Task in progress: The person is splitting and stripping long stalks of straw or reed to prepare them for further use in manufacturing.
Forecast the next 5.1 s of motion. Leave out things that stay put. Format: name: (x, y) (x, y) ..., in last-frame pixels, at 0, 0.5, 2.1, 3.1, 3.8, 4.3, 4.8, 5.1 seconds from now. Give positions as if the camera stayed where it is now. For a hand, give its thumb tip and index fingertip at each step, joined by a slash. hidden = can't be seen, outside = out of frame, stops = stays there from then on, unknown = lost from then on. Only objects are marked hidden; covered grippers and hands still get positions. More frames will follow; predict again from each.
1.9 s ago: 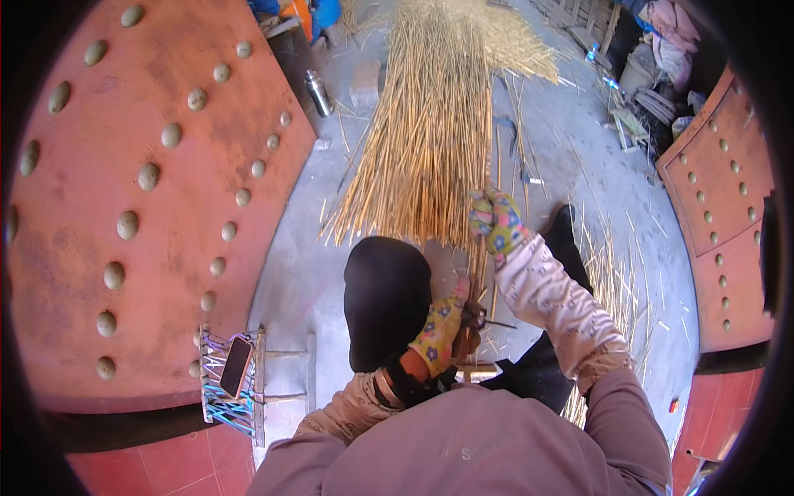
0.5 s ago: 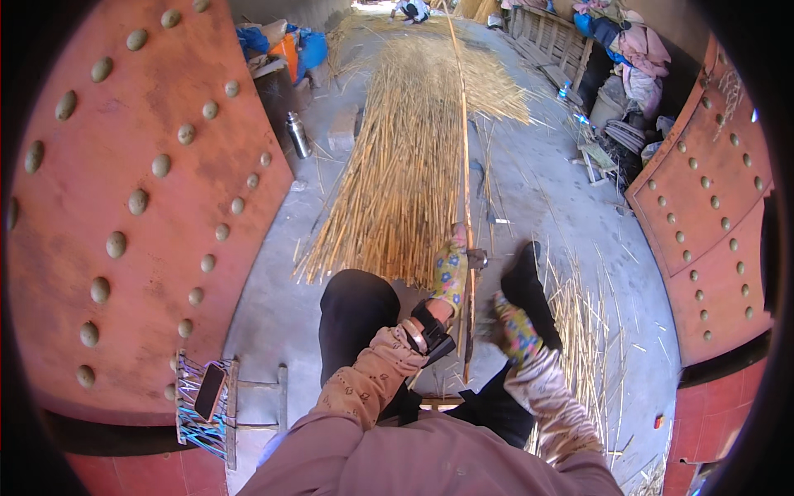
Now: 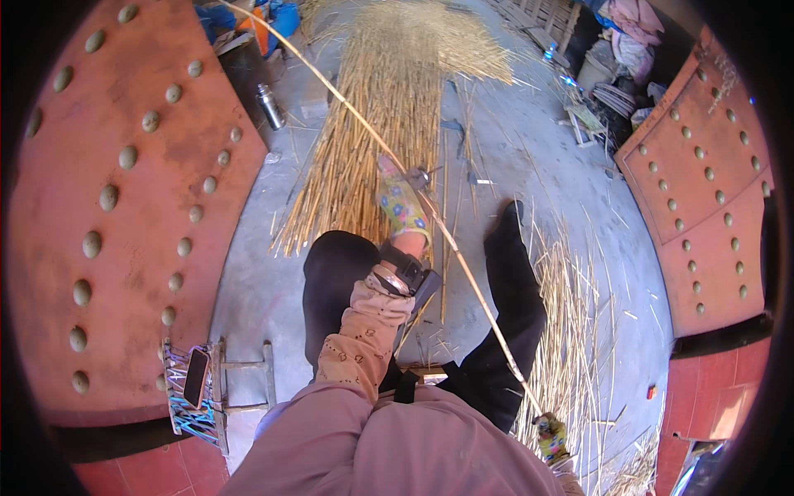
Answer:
wooden reed-splitting tool: (418, 182) (438, 201) (446, 256) (405, 197) (385, 193) (388, 207) (406, 295) (412, 310)
long reed stalk: (416, 190) (412, 166) (454, 277) (479, 335) hidden hidden hidden hidden
long reed stalk: hidden hidden hidden hidden hidden (440, 201) (441, 218) (435, 214)
left hand: (404, 167)/(417, 170) (398, 197)/(399, 187) (434, 241)/(450, 255) (384, 176)/(406, 191) (385, 201)/(389, 200) (380, 195)/(393, 205) (392, 256)/(408, 280) (398, 278)/(413, 302)
right hand: (538, 415)/(534, 417) (464, 305)/(461, 313) (522, 425)/(515, 430) (521, 402)/(511, 408) (436, 283)/(435, 277) (430, 267)/(424, 272) (443, 273)/(447, 271) (430, 268)/(427, 265)

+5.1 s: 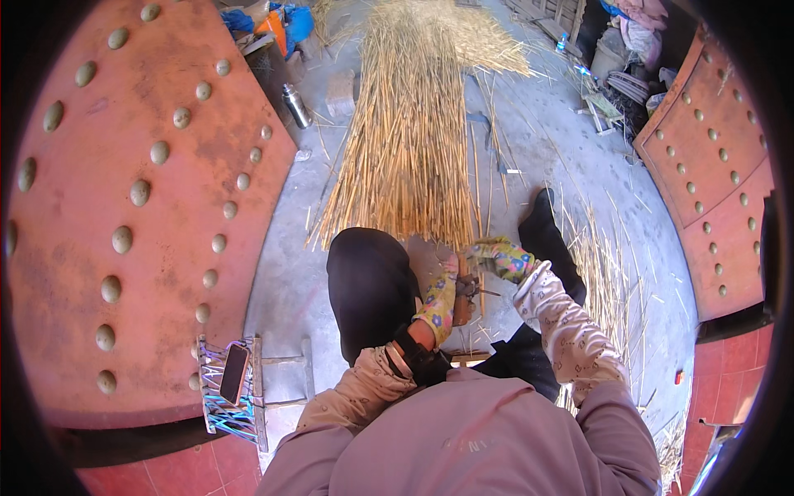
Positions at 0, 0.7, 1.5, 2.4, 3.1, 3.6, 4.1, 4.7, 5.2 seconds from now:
wooden reed-splitting tool: (465, 288) (476, 317) (493, 308) (457, 172) (455, 181) (443, 195) (393, 172) (434, 188) (451, 214)
long reed stalk: (478, 198) (517, 160) (536, 171) (448, 172) (450, 185) (457, 224) hidden hidden hidden
left hand: (451, 257)/(465, 280) (470, 276)/(487, 310) (494, 266)/(499, 303) (428, 156)/(456, 170) (430, 163)/(455, 172) (410, 182)/(436, 187) (371, 154)/(395, 162) (416, 171)/(437, 189) (437, 182)/(452, 207)
right hand: (475, 250)/(472, 249) (514, 142)/(503, 150) (538, 141)/(528, 143) (563, 373)/(561, 376) (566, 374)/(559, 373) (535, 314)/(522, 318) (619, 388)/(624, 379) (453, 288)/(457, 281) (488, 220)/(480, 223)

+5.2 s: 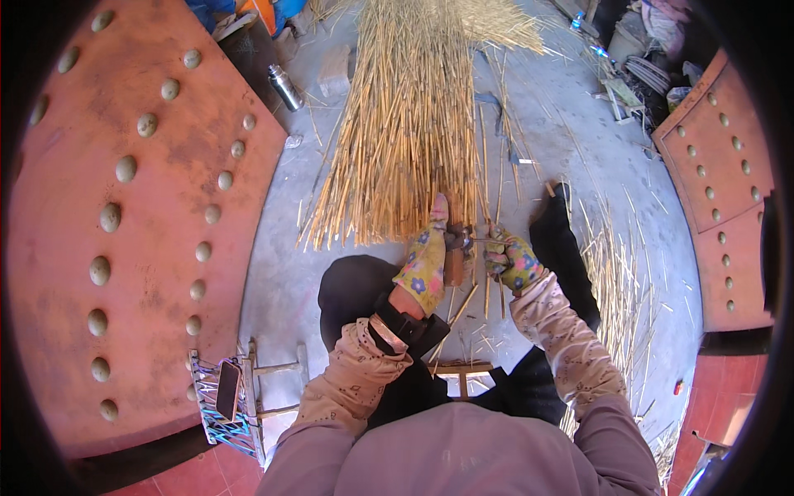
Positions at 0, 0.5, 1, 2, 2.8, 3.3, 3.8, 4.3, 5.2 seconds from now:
wooden reed-splitting tool: (455, 241) (482, 352) (488, 355) (507, 282) (504, 224) (463, 198) (450, 209) (398, 168) (416, 195)
long reed stalk: (500, 198) (554, 198) (537, 235) (508, 237) (477, 188) (460, 210) (456, 223) hidden hidden
left hand: (440, 202)/(458, 230) (480, 316)/(489, 340) (484, 320)/(495, 346) (492, 239)/(510, 268) (471, 196)/(506, 213) (418, 181)/(446, 186) (423, 185)/(455, 200) (359, 145)/(391, 160) (385, 164)/(424, 190)
right hand: (499, 231)/(490, 233) (544, 214)/(537, 197) (534, 264)/(525, 253) (554, 251)/(537, 242) (551, 372)/(544, 359) (562, 404)/(555, 402) (544, 346)/(530, 345) (612, 415)/(614, 410) (467, 255)/(461, 257)

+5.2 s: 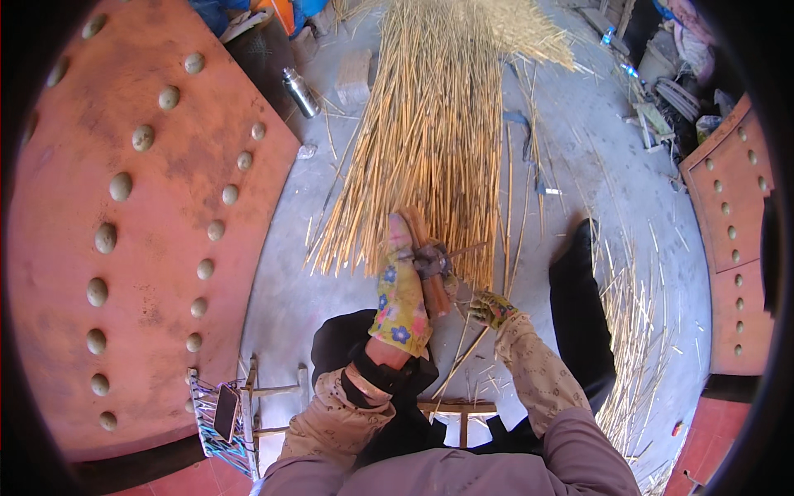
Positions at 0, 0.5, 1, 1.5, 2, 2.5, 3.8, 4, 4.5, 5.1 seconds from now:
wooden reed-splitting tool: (429, 262) (492, 356) (484, 422) (467, 460) (498, 456) (531, 409) (458, 265) (482, 278) (454, 254) (478, 250)
long reed stalk: (509, 205) (517, 334) (612, 270) (624, 356) (602, 399) (597, 365) (416, 287) (473, 342) (478, 386) (529, 413)
left hand: (395, 223)/(439, 253) (495, 321)/(507, 344) (498, 395)/(505, 410) (493, 426)/(493, 452) (518, 435)/(504, 447) (539, 370)/(537, 388) (417, 244)/(450, 251) (447, 261)/(476, 274) (417, 237)/(451, 243) (446, 221)/(482, 228)
right hand: (481, 293)/(475, 293) (504, 412)/(480, 406) (622, 242)/(606, 241) (679, 219)/(658, 219) (640, 284)/(619, 291) (628, 292)/(596, 290) (540, 421)/(532, 431) (559, 462)/(549, 463) (561, 470)/(553, 470) (550, 458)/(543, 460)

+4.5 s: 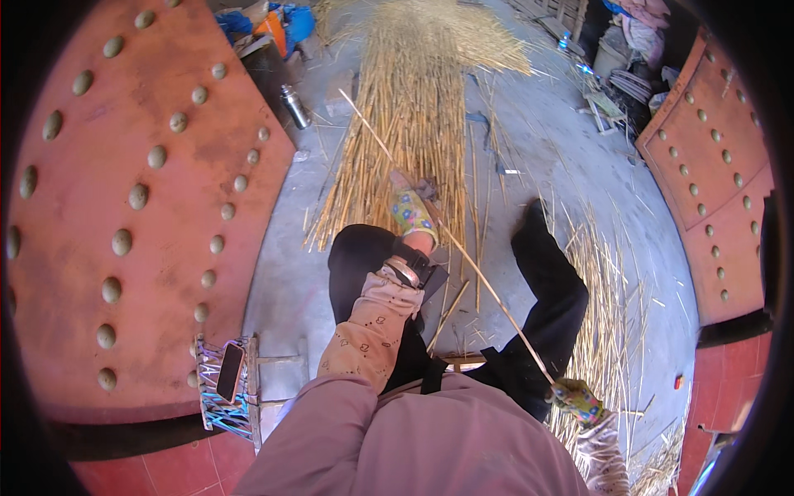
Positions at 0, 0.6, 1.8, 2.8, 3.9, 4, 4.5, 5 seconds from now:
wooden reed-splitting tool: (424, 191) (439, 180) (413, 191) (467, 308) (496, 234) (503, 220) (469, 199) (419, 179)
long reed stalk: (447, 233) (485, 264) hidden hidden hidden hidden hidden hidden
long reed stalk: hidden hidden (475, 179) (558, 169) (484, 133) (475, 120) (447, 181) (432, 203)
left hand: (397, 179)/(422, 185) (415, 159)/(440, 166) (394, 170)/(417, 191) (466, 271)/(477, 304) (475, 199)/(491, 217) (476, 189)/(494, 202) (438, 180)/(464, 188) (398, 168)/(422, 172)
right hand: (558, 383)/(551, 386) (546, 385)/(540, 388) (465, 248)/(463, 246) (561, 119)/(548, 123) (512, 260)/(500, 256) (505, 271)/(496, 279) (565, 360)/(559, 360) (575, 384)/(570, 387)

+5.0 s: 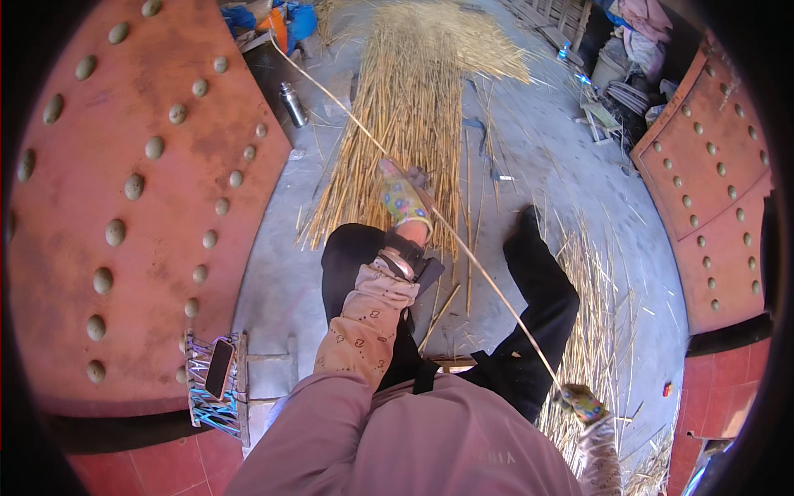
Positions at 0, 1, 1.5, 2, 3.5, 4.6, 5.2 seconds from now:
wooden reed-splitting tool: (417, 181) (514, 257) (374, 165) (413, 193) (478, 327) hidden (504, 238)
long reed stalk: (428, 205) (486, 200) hidden hidden hidden hidden hidden
long reed stalk: hidden hidden hidden hidden (577, 202) (524, 227) (506, 167)
left hand: (397, 169)/(420, 175) (485, 224)/(506, 241) (352, 150)/(376, 159) (391, 175)/(411, 192) (487, 287)/(498, 324) unknown
right hand: (564, 388)/(560, 392) (526, 324)/(517, 318) (597, 393)/(594, 388) (477, 246)/(476, 236) (593, 158)/(586, 154) (538, 190)/(528, 192) (564, 210)/(547, 195)

